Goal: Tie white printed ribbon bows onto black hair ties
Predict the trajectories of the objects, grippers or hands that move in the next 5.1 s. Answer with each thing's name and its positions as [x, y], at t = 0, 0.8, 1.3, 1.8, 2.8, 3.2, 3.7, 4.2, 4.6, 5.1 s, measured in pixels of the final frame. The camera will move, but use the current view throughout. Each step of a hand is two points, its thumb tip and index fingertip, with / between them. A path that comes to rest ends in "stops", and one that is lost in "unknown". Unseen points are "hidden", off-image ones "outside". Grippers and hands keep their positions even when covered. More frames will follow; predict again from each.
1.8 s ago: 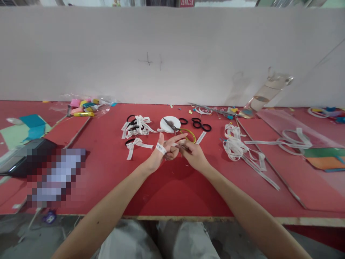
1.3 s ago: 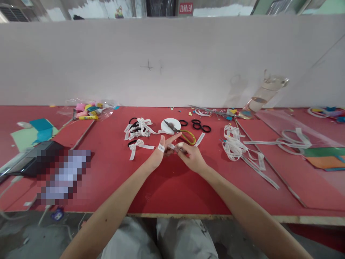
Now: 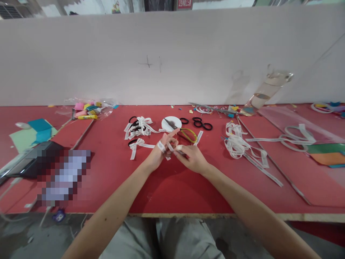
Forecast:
white printed ribbon strip: [163, 147] [165, 149] [163, 149] [163, 149] [159, 150] [174, 164] [172, 161] [169, 156] [165, 149] [160, 146]
left hand: [167, 132]/[180, 130] [170, 136]/[179, 130] [163, 131]/[175, 127] [164, 135]/[176, 131] [163, 136]/[181, 146] [185, 157]/[199, 180] [184, 154]/[198, 180] [179, 144]/[196, 166] [170, 136]/[185, 144] [162, 134]/[177, 135]
right hand: [175, 153]/[174, 155] [171, 155]/[172, 154] [171, 157]/[176, 160] [172, 154]/[177, 159] [175, 158]/[174, 158] [154, 144]/[148, 143] [135, 143]/[133, 141] [160, 127]/[157, 127] [184, 143]/[177, 145] [175, 150]/[178, 155]

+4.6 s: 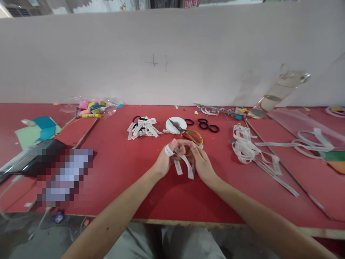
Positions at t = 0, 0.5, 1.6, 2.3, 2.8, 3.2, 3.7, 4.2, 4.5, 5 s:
white printed ribbon strip: [170, 151] [165, 148] [166, 147] [168, 146] [165, 148] stops
left hand: [176, 137]/[191, 147] [167, 134]/[183, 136] [172, 138]/[182, 134] [177, 138]/[179, 128] [166, 131]/[183, 133] [169, 133]/[185, 135] [171, 134]/[182, 135] [167, 132]/[180, 135] [167, 132]/[180, 136] [169, 134]/[181, 136]
right hand: [190, 145]/[182, 146] [180, 152]/[183, 158] [177, 156]/[177, 158] [178, 155]/[181, 160] [175, 159]/[179, 163] [175, 161]/[179, 164] [175, 158]/[180, 163] stops

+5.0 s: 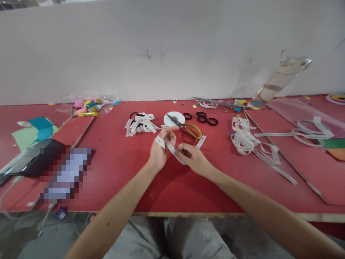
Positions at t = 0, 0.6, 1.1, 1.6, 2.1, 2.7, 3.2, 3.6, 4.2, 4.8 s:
left hand: [167, 128]/[179, 130] [163, 126]/[183, 137] [159, 125]/[182, 136] [166, 128]/[183, 130] [164, 127]/[182, 130] [162, 125]/[184, 133] [163, 127]/[186, 134] [163, 128]/[186, 134] [168, 131]/[186, 135] [167, 132]/[188, 131]
right hand: [175, 151]/[178, 156] [177, 152]/[178, 155] [179, 148]/[180, 151] [180, 145]/[180, 150] [181, 145]/[182, 151] [181, 145]/[181, 150] [181, 146]/[181, 151] [181, 146]/[181, 151] [179, 151]/[182, 154] [179, 150]/[181, 154]

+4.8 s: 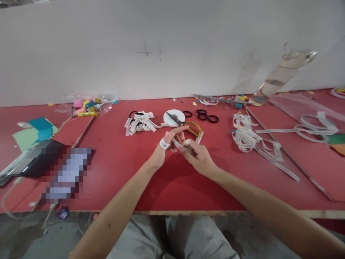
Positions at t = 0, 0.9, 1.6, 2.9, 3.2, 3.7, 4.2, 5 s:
white printed ribbon strip: [165, 144] [164, 143] [176, 149] [174, 150] [178, 158] [176, 150] [157, 136] [159, 138]
left hand: [167, 130]/[188, 129] [162, 125]/[187, 126] [192, 150]/[188, 122] [189, 158]/[188, 126] [194, 172]/[199, 136] [190, 156]/[190, 129] [155, 121]/[171, 116] [152, 123]/[172, 117]

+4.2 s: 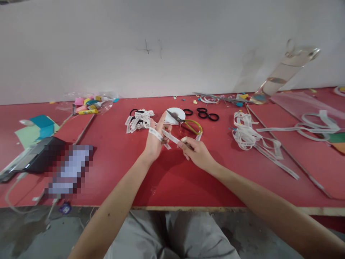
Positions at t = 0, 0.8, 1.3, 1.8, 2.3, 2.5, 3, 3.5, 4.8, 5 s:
white printed ribbon strip: [157, 134] [159, 135] [165, 136] [168, 140] [167, 138] [170, 141] [177, 150] [173, 145] [188, 159] [184, 158]
left hand: [156, 118]/[172, 113] [152, 120]/[173, 114] [178, 133]/[175, 114] [181, 140]/[175, 119] [178, 135]/[167, 117] [176, 141]/[174, 123] [188, 156]/[183, 141] [184, 146]/[183, 131] [198, 165]/[187, 156] [203, 166]/[196, 161]
right hand: [178, 142]/[181, 149] [175, 146]/[180, 151] [180, 140]/[180, 148] [179, 142]/[180, 149] [173, 158]/[172, 164] [176, 158]/[171, 163] [194, 137]/[190, 145] [208, 145]/[202, 154] [196, 142]/[191, 150] [188, 140]/[185, 147]

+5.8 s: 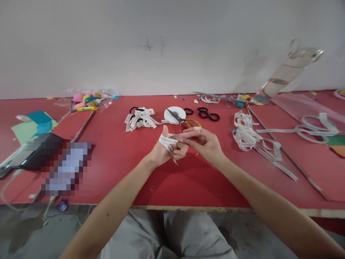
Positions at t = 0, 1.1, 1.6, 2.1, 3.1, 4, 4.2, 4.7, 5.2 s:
white printed ribbon strip: [167, 142] [168, 140] [172, 140] [167, 139] [164, 134] [179, 143] [181, 144] [177, 141] [174, 137]
left hand: [167, 122]/[199, 135] [171, 124]/[187, 118] [180, 131]/[185, 120] [174, 123]/[179, 117] [171, 123]/[179, 115] unknown
right hand: [184, 141]/[184, 133] [182, 148]/[182, 139] [178, 152]/[174, 142] [181, 157]/[171, 155] [182, 137]/[183, 140] [182, 134]/[182, 137] [183, 135]/[182, 137] [182, 138]/[180, 135] [176, 150]/[182, 132]

